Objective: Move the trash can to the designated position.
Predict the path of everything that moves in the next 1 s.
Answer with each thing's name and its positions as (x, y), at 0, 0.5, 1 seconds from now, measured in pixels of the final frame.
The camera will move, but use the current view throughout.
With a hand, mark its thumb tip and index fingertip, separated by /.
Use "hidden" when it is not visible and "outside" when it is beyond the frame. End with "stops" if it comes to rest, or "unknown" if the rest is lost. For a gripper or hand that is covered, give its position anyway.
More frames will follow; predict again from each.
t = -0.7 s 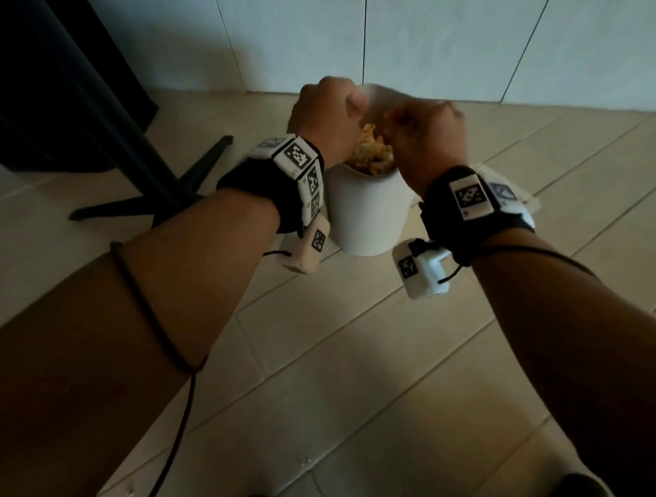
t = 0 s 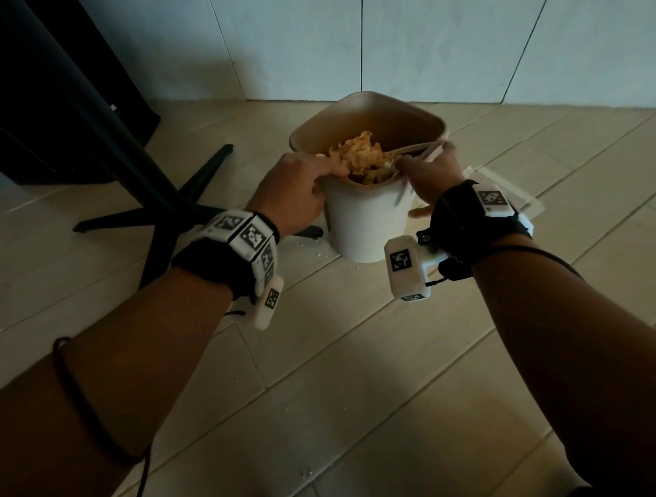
left hand: (317, 188)/(345, 168) (270, 305)/(283, 288) (278, 377)/(287, 362)
right hand: (398, 159)/(430, 144) (405, 178)/(403, 165) (393, 150)/(432, 145)

